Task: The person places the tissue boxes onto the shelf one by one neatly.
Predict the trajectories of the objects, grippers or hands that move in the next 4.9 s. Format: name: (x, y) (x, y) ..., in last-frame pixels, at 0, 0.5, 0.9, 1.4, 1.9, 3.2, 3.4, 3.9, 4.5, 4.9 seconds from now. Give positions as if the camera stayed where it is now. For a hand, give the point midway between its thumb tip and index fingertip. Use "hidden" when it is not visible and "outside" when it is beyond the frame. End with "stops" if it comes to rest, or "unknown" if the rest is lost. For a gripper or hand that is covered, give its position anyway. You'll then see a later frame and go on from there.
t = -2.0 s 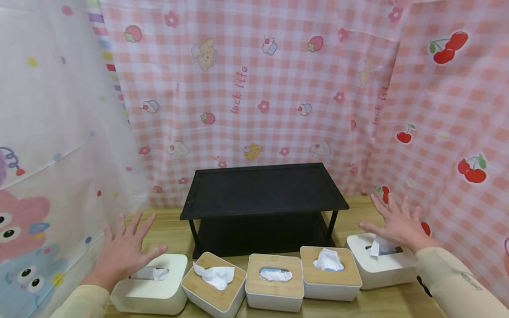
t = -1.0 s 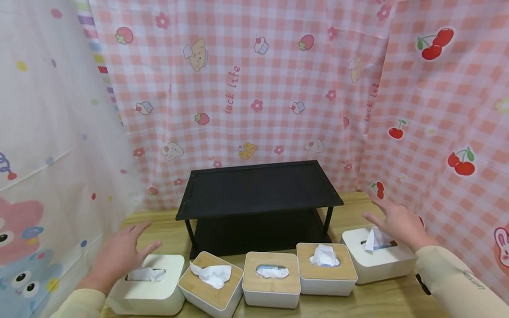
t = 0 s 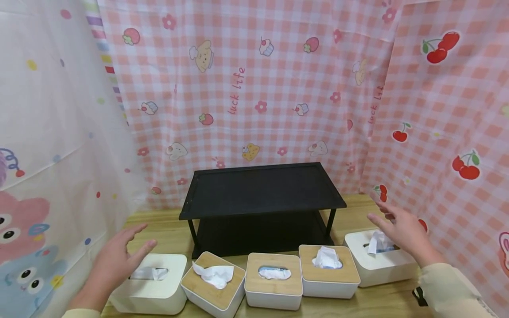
left hand: (156, 229) (162, 231) (166, 233) (171, 234) (175, 235) (187, 247) (189, 248) (193, 252) (201, 262) (205, 266)
right hand: (365, 206) (359, 205) (354, 206) (348, 206) (343, 206) (329, 210) (326, 211) (314, 220) (292, 240) (281, 250)

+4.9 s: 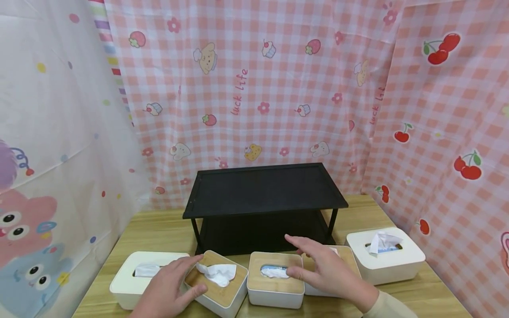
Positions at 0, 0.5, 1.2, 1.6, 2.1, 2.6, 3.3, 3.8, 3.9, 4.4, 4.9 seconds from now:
white tissue box with wooden lid: (217, 281) (217, 281) (217, 281) (217, 281) (217, 280) (220, 274) (230, 271) (234, 267) stops
left hand: (208, 265) (209, 268) (208, 270) (207, 272) (207, 270) (208, 269) (215, 269) (220, 266) (219, 266) stops
right hand: (283, 249) (271, 260) (241, 296) (235, 306) (240, 297) (240, 281) (247, 279) (251, 273) (251, 271) (253, 262) (253, 259)

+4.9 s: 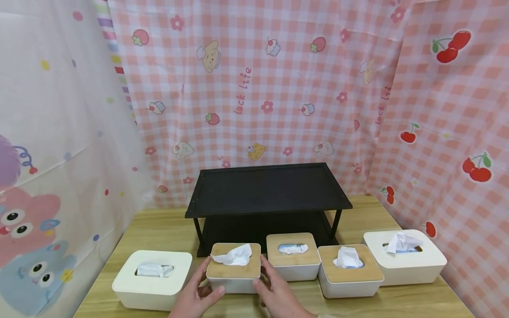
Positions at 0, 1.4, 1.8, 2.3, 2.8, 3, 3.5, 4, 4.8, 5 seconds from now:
white tissue box with wooden lid: (235, 266) (232, 260) (230, 257) (228, 253) (227, 250) (225, 252) (227, 249) (227, 242) (227, 239) (227, 237)
left hand: (218, 266) (216, 258) (214, 257) (212, 251) (212, 250) (211, 251) (212, 248) (212, 244) stops
right hand: (255, 260) (253, 254) (251, 250) (249, 246) (247, 246) (247, 248) (246, 246) (244, 243) stops

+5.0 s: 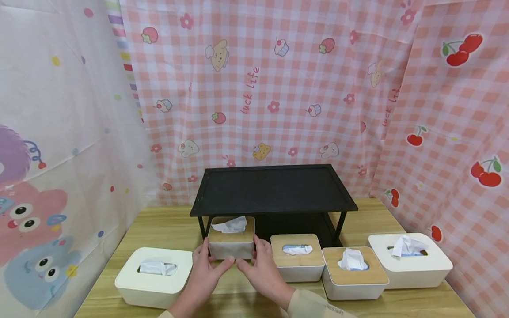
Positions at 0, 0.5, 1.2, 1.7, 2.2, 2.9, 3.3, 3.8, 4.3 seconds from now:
left hand: (219, 242) (219, 237) (217, 232) (216, 230) (216, 231) (219, 235) (225, 238) (244, 246) (255, 254)
right hand: (246, 242) (244, 236) (244, 234) (243, 233) (242, 236) (244, 241) (259, 236) (289, 237) (301, 248)

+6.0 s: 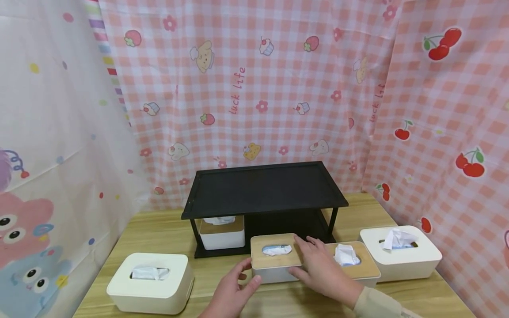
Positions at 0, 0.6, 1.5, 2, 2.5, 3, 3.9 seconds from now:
white tissue box with wooden lid: (277, 257) (270, 258) (270, 257) (267, 248) (267, 248) (268, 244) (268, 241)
left hand: (257, 260) (250, 260) (250, 260) (248, 251) stops
right hand: (289, 248) (284, 255) (283, 257) (280, 254) stops

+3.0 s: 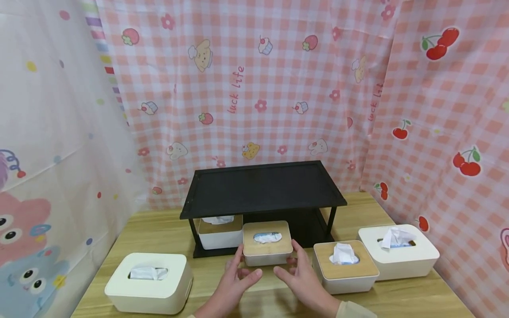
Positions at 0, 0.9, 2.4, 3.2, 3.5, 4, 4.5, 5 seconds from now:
white tissue box with wooden lid: (267, 243) (267, 240) (266, 234) (266, 231) stops
left hand: (249, 249) (251, 251) (252, 246) (252, 243) (252, 241) (252, 239) (252, 238) (252, 248)
right hand: (281, 249) (280, 250) (280, 245) (279, 238) (279, 236) (278, 234) (278, 235) (285, 238)

